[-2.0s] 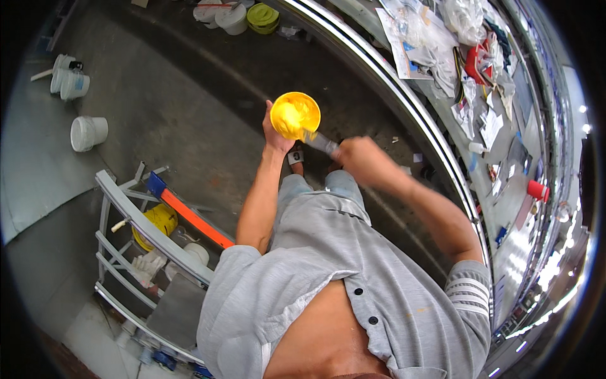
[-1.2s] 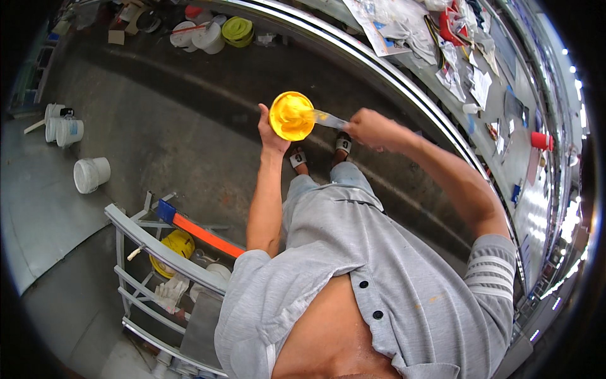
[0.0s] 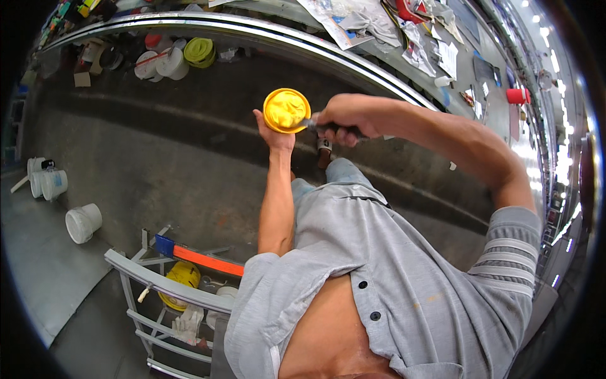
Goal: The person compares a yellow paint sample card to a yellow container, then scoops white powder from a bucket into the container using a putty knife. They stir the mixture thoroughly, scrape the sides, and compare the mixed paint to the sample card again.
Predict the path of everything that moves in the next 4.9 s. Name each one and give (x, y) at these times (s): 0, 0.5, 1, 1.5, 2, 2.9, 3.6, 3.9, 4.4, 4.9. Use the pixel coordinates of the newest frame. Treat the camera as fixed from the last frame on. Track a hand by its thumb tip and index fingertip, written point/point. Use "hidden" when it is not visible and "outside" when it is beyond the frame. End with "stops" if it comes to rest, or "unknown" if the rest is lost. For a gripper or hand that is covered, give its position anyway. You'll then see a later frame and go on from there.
yellow paint container: (286, 111) (299, 119) (289, 110) (278, 122) (273, 122) (272, 115) (285, 109) (299, 107) (264, 106) (269, 95)
metal putty knife: (317, 123) (319, 89) (320, 139) (308, 140) (317, 125) (320, 126) (329, 104) (303, 83) (308, 128) (310, 122)
left hand: (253, 111)/(277, 95) (286, 99)/(305, 99) (262, 101)/(283, 93) (250, 110)/(270, 102) (245, 112)/(266, 105) (244, 103)/(266, 94) (257, 102)/(278, 91) (278, 87)/(297, 85) (239, 104)/(255, 90) (238, 86)/(262, 77)
right hand: (326, 125)/(335, 138) (342, 91)/(344, 86) (338, 139)/(350, 144) (327, 140)/(335, 146) (329, 140)/(337, 143) (349, 127)/(355, 124) (348, 106)/(355, 116) (330, 77)/(330, 74) (328, 127)/(339, 131) (332, 120)/(341, 124)

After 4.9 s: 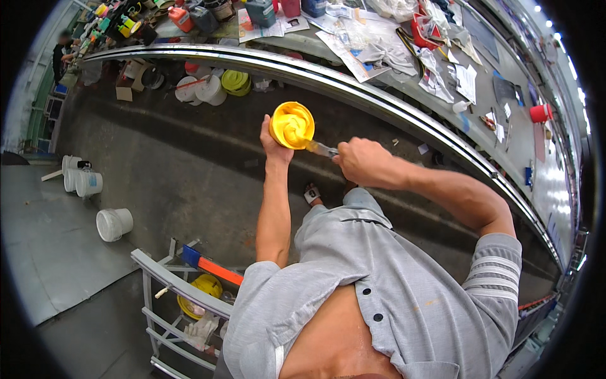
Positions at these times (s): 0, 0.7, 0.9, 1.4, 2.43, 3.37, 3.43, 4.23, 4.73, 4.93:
yellow paint container: (292, 125) (278, 124) (294, 122) (307, 121) (321, 115) (291, 137) (290, 137) (262, 74) (255, 41) (239, 39)
metal putty knife: (323, 150) (320, 137) (338, 126) (335, 119) (332, 83) (337, 136) (325, 155) (302, 90) (279, 30) (286, 40)
left hand: (265, 116)/(285, 108) (255, 117)/(276, 109) (262, 115)/(282, 107) (283, 109)/(303, 103) (303, 96)/(325, 96) (267, 128)/(285, 119) (264, 130)/(282, 122) (239, 87)/(246, 69) (233, 55)/(239, 37) (220, 51)/(228, 33)
right hand: (342, 148)/(352, 152) (338, 143)/(348, 150) (345, 137)/(352, 149) (359, 123)/(363, 116) (355, 87)/(358, 83) (354, 144)/(363, 148) (340, 158)/(351, 158) (328, 97)/(332, 111) (313, 58)/(304, 40) (327, 63)/(316, 46)

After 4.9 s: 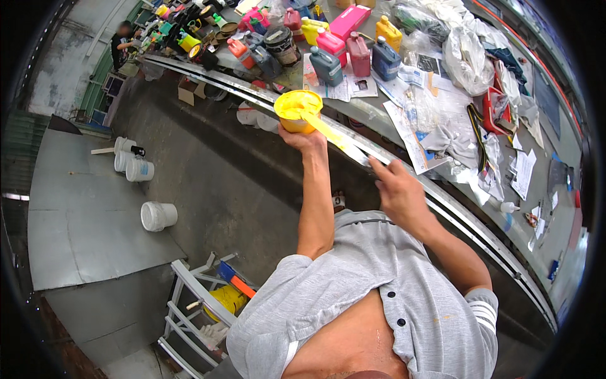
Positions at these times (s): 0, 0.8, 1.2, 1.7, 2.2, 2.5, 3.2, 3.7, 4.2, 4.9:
yellow paint container: (298, 110) (314, 94) (331, 123) (326, 149) (329, 141) (325, 135) (338, 123) (351, 143) (362, 114) (377, 104)
metal putty knife: (345, 146) (342, 104) (373, 123) (356, 153) (349, 156) (324, 156) (347, 145) (366, 125) (362, 141) (374, 128)
left hand: (277, 122)/(287, 101) (290, 100)/(305, 83) (307, 121)/(325, 109) (312, 137)/(331, 132) (318, 126)/(338, 127) (315, 126)/(334, 123) (327, 115)/(346, 114) (341, 122)/(360, 127) (342, 107)/(358, 106) (286, 122)/(290, 126)
right hand: (381, 183)/(375, 160) (372, 139)/(367, 130) (404, 142)/(403, 136) (357, 169)/(371, 173) (352, 170)/(363, 173) (344, 162)/(358, 164) (360, 164)/(367, 168) (391, 143)/(392, 142) (363, 143)/(360, 150) (451, 159)/(450, 160)

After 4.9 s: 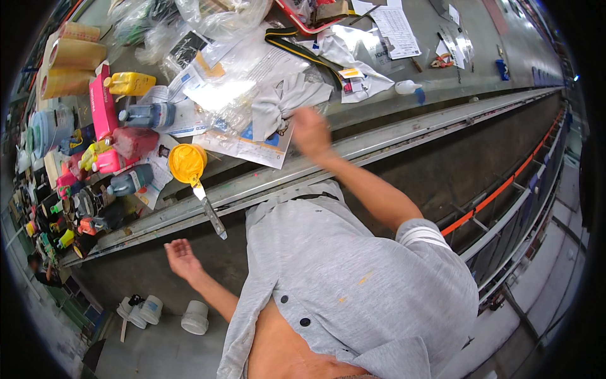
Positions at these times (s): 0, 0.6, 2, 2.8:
white sample card with yellow streaks: (353, 81) (287, 128) (164, 225) (169, 215)
left hand: (165, 245)/(171, 242) (252, 157)/(258, 151) (155, 230)/(156, 227) (161, 216)/(158, 213)
right hand: (297, 120)/(297, 118) (304, 118)/(304, 115) (203, 166)/(195, 148) (182, 176)/(175, 163)

